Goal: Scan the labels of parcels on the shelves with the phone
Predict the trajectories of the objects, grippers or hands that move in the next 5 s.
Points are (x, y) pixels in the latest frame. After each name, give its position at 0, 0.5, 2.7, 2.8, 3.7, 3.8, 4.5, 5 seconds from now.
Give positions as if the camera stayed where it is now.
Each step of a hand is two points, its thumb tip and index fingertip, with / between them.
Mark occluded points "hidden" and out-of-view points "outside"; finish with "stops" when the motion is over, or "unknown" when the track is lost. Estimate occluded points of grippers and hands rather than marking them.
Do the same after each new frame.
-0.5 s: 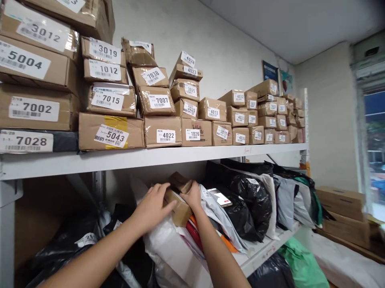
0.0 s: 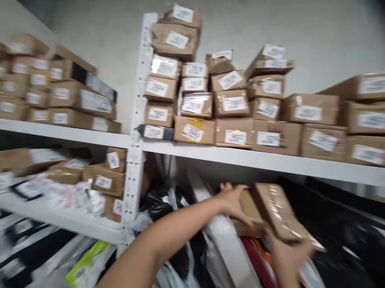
small brown cardboard box: (248, 213) outside hidden hidden hidden hidden hidden hidden
flat taped cardboard box: (197, 205) (75, 259) hidden hidden hidden hidden hidden hidden
left hand: (250, 226)/(245, 187) outside unknown

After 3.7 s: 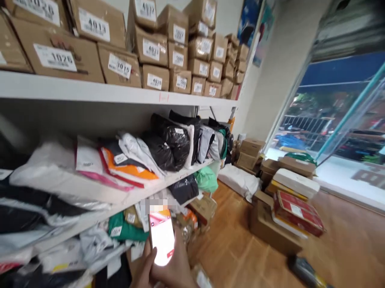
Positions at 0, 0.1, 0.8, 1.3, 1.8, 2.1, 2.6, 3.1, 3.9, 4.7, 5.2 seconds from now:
smartphone: (162, 237) (160, 259) outside outside outside outside outside (311, 191) (253, 152) (237, 147) (225, 140)
light grey mailer bag: hidden hidden hidden hidden hidden hidden hidden (209, 140) (209, 140) (210, 140) (206, 130)
left hand: (151, 255)/(153, 233) (146, 266)/(152, 245) outside outside unknown
right hand: (151, 258)/(164, 226) outside/(161, 251) outside unknown

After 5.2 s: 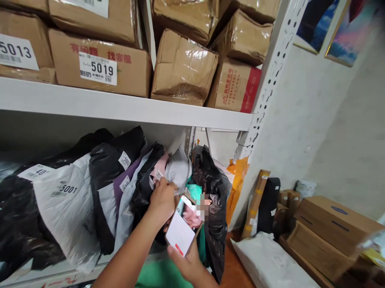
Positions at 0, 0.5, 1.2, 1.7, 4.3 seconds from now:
smartphone: (183, 226) (205, 220) (206, 228) (207, 226) outside
light grey mailer bag: (177, 172) (175, 203) (176, 198) (163, 211) (142, 212)
left hand: (177, 195)/(177, 187) (173, 193)/(171, 193) (181, 189)/(177, 186) (150, 238)/(151, 250) (126, 283)/outside
right hand: (173, 250)/(173, 224) (191, 232)/(190, 216) (196, 240)/(191, 223) (201, 243)/(193, 220) outside/(203, 275)

